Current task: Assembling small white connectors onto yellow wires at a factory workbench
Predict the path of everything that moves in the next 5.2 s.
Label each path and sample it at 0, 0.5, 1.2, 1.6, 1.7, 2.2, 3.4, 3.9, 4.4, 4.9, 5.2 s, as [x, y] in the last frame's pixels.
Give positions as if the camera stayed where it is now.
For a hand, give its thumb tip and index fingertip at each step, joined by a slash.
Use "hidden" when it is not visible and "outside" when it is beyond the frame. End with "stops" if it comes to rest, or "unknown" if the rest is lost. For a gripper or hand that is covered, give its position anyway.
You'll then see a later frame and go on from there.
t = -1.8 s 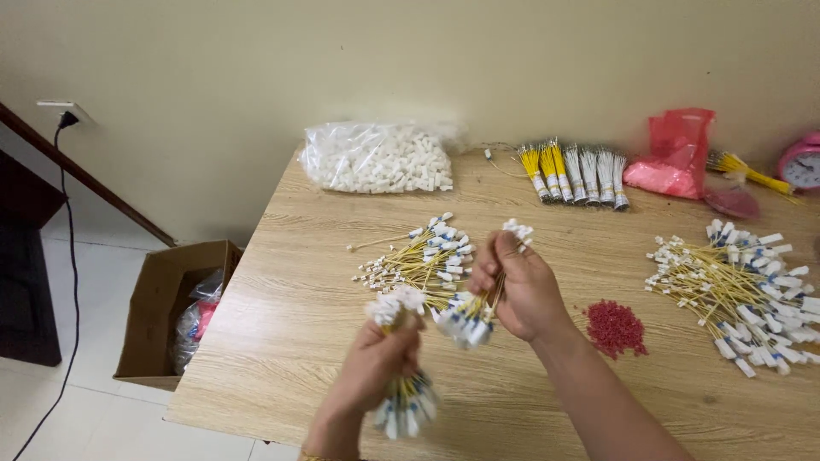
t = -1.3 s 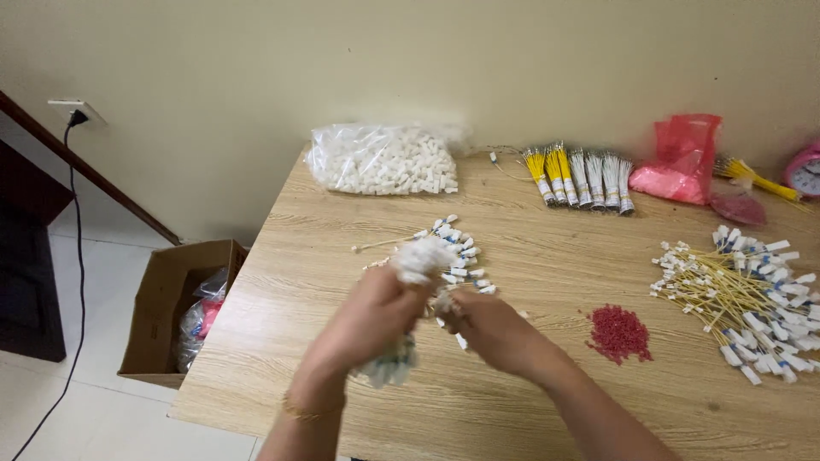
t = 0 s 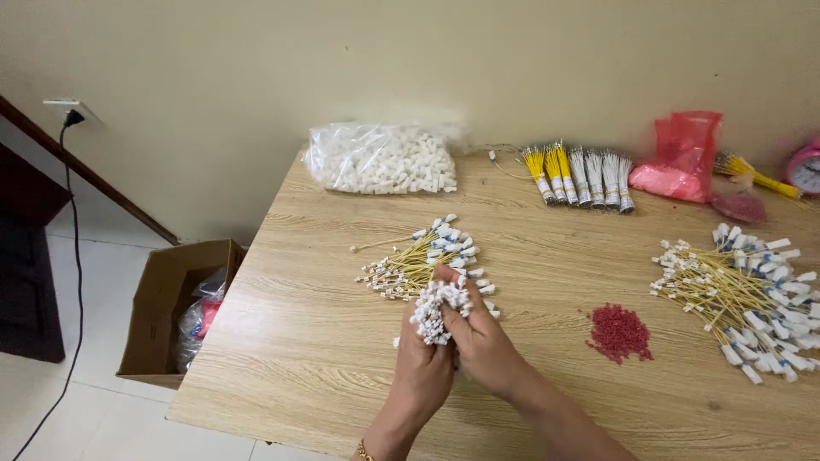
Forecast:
large bundle of yellow wires with white connectors: [438, 328] [446, 382] [358, 379] [362, 373] [364, 373] [340, 338] [407, 343] [438, 334] [410, 356] [331, 381] [339, 372]
small bunch of yellow connector wires: hidden hidden hidden [424, 252] [428, 251] [445, 230] [449, 312] hidden hidden hidden hidden
single yellow wire with white connectors: [388, 241] [388, 241] [388, 241] [388, 241] [388, 241] [388, 241] [388, 241] [388, 241] [388, 241] [383, 241] [395, 213]
left hand: [449, 325]/[450, 313] [452, 336]/[458, 348] [350, 337]/[357, 341] [359, 337]/[364, 340] [361, 336]/[365, 340] [338, 294]/[344, 295] [427, 305]/[423, 320] [446, 315]/[454, 321] [404, 329]/[420, 326] [315, 351]/[330, 346] [328, 341]/[340, 338]
right hand: [443, 309]/[435, 269] [427, 314]/[409, 309] [426, 261]/[410, 243] [403, 257]/[410, 259] [412, 242]/[419, 255] [445, 229]/[444, 243] [445, 321]/[449, 325] [443, 291]/[423, 272] [424, 304]/[411, 280] [375, 244]/[384, 238] [394, 213]/[398, 226]

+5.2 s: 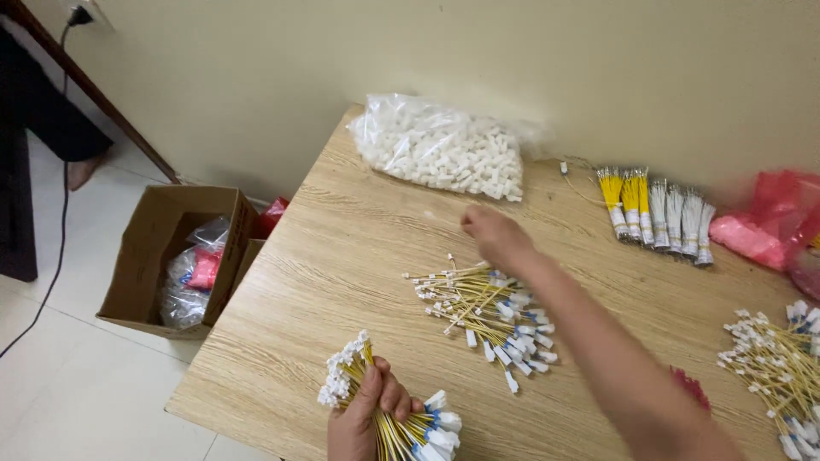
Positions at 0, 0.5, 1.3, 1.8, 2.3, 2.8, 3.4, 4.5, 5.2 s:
large bundle of yellow wires with white connectors: [383, 410] [413, 425] [439, 411] [462, 432] [470, 440] [466, 437] [473, 433] [405, 421] [416, 400]
small bunch of yellow connector wires: hidden hidden hidden hidden hidden hidden hidden [488, 279] [577, 306]
left hand: [373, 369]/[387, 366] [404, 379]/[418, 379] [453, 358]/[461, 355] [494, 390]/[483, 373] [507, 406]/[496, 401] [492, 390]/[485, 409] [488, 390]/[491, 386] [408, 379]/[414, 377] [426, 346]/[431, 338]
right hand: [465, 226]/[467, 243] [480, 294]/[495, 300] [516, 349]/[515, 347] [537, 381]/[518, 360] [517, 405]/[517, 400] [509, 389]/[516, 395] [490, 388]/[462, 356] [485, 285]/[473, 281] [571, 290]/[550, 294]

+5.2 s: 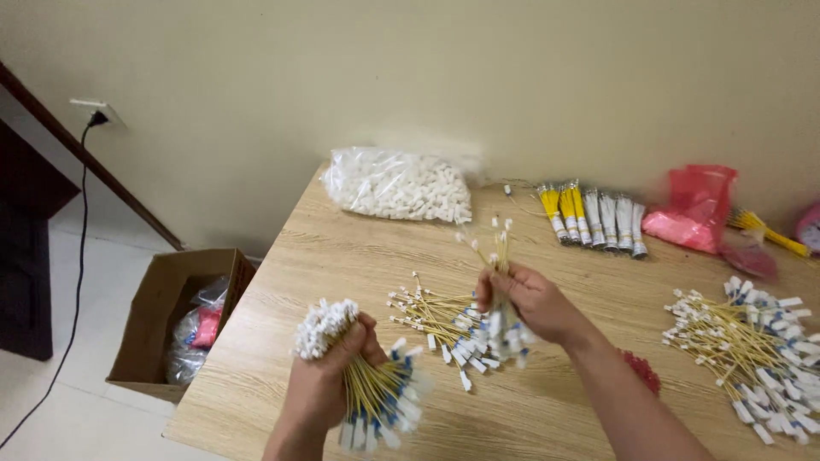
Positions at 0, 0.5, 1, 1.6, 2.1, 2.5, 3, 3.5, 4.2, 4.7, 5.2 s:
large bundle of yellow wires with white connectors: [360, 375] [422, 364] [399, 384] [429, 396] [503, 410] [493, 413] [486, 409] [458, 416] [466, 418] [462, 410] [495, 395]
small bunch of yellow connector wires: [501, 292] [468, 333] [524, 352] [531, 357] [550, 352] [530, 349] [549, 342] [552, 368] [553, 361] [542, 367] [538, 369]
left hand: [364, 329]/[371, 325] [446, 319]/[440, 336] [415, 340]/[422, 336] [451, 355]/[453, 352] [546, 388]/[537, 357] [524, 380]/[522, 366] [514, 377]/[512, 354] [486, 377]/[485, 363] [495, 380]/[494, 364] [493, 373]/[493, 361] [527, 391]/[525, 363]
right hand: [494, 279]/[479, 286] [469, 340]/[455, 337] [518, 354]/[515, 319] [522, 354]/[514, 326] [538, 338]/[547, 300] [523, 354]/[529, 311] [544, 339]/[522, 342] [548, 345]/[539, 338] [552, 342]/[536, 336] [538, 351]/[526, 358] [526, 352]/[500, 328]

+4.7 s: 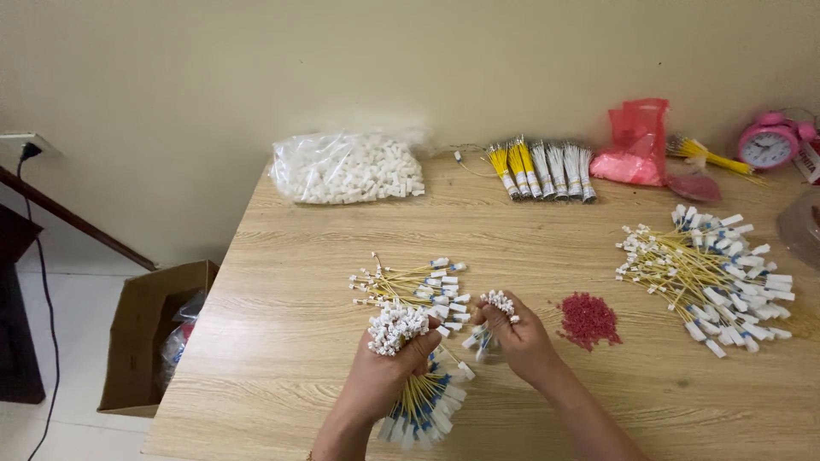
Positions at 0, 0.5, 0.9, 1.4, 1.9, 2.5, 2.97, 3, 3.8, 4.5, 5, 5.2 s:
large bundle of yellow wires with white connectors: [411, 375] [439, 355] [439, 375] [329, 393] [305, 400] [314, 397] [336, 395] [338, 393] [367, 396] [374, 397] [372, 385] [400, 375]
small bunch of yellow connector wires: [492, 321] [475, 323] hidden hidden hidden hidden hidden hidden hidden hidden hidden hidden
small bunch of yellow connector wires: hidden hidden hidden hidden hidden [398, 289] [450, 276] [457, 276] [490, 314] [488, 308] [468, 311] [469, 322]
left hand: [437, 335]/[438, 324] [471, 346]/[466, 320] [455, 363]/[458, 326] [309, 356]/[321, 358] [283, 358]/[293, 356] [300, 358]/[310, 355] [323, 354]/[331, 353] [326, 353]/[334, 353] [360, 353]/[368, 352] [364, 356]/[374, 354] [380, 344]/[386, 357] [417, 336]/[412, 351]
right hand: [486, 307]/[478, 316] [460, 309]/[437, 290] [448, 341]/[430, 313] [439, 305]/[434, 296] [426, 333]/[440, 334] [378, 305]/[395, 298] [443, 263]/[442, 269] [448, 264]/[443, 264] [476, 297]/[475, 297] [478, 283]/[471, 292] [449, 310]/[442, 303] [445, 331]/[435, 327]

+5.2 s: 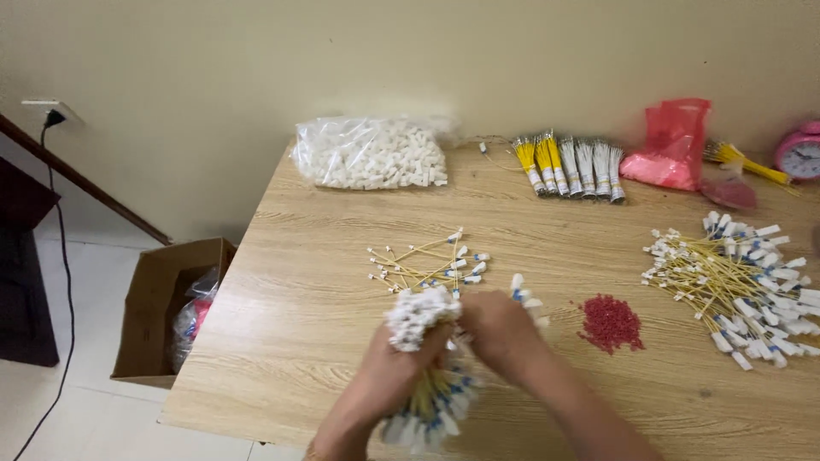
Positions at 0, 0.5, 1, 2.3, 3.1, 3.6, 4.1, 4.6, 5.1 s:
large bundle of yellow wires with white connectors: [425, 366] [427, 367] [441, 368] [430, 382] [437, 391] [440, 389] [443, 389] [439, 391] [418, 402]
small bunch of yellow connector wires: [493, 318] [489, 334] [479, 324] hidden hidden hidden hidden hidden hidden
left hand: [445, 329]/[439, 343] [442, 329]/[443, 344] [465, 352]/[461, 336] [434, 348]/[452, 368] [453, 365]/[458, 365] [454, 362]/[465, 361] [455, 364]/[478, 358] [442, 358]/[463, 359] [416, 364]/[437, 369]
right hand: [468, 325]/[458, 320] [451, 333]/[445, 333] [456, 298]/[433, 290] [441, 340]/[428, 316] [453, 335]/[458, 326] [456, 322]/[440, 314] [458, 322]/[437, 308] [450, 332]/[433, 304] [431, 344]/[415, 322]

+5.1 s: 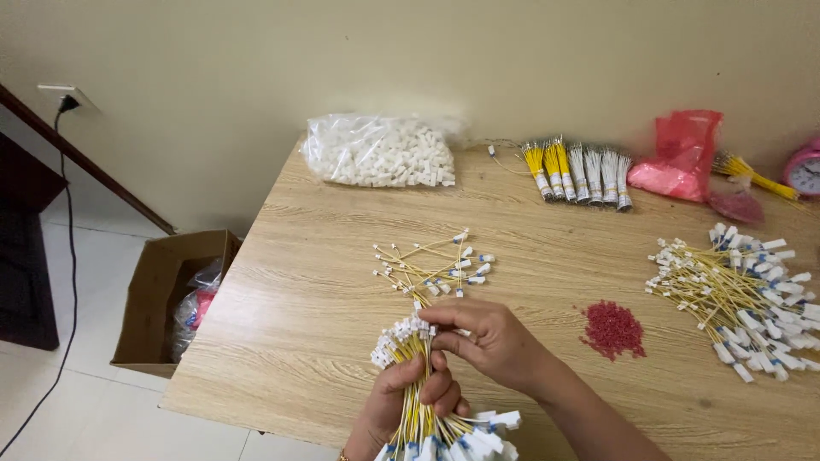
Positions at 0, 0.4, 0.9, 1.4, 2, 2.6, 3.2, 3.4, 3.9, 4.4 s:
large bundle of yellow wires with white connectors: [420, 394] [408, 394] [371, 394] [340, 387] [350, 389] [346, 385] [366, 387] [362, 389] [348, 392] [358, 396]
small bunch of yellow connector wires: hidden hidden hidden [434, 253] [435, 246] [475, 232] [509, 252] [506, 253] [423, 256] [439, 250]
left hand: [419, 358]/[440, 363] [410, 365]/[427, 373] [365, 369]/[378, 371] [335, 361]/[348, 364] [349, 367]/[365, 369] [346, 365]/[362, 367] [366, 368]/[381, 372] [362, 370]/[378, 375] [350, 369]/[364, 375] [361, 376]/[378, 380]
right hand: [436, 338]/[420, 315] [419, 345]/[403, 327] [452, 243]/[462, 251] [429, 253]/[432, 264] [423, 243]/[436, 254] [461, 216]/[464, 219] [496, 242]/[511, 251] [493, 243]/[506, 248] [404, 278]/[410, 252] [431, 248]/[437, 258]

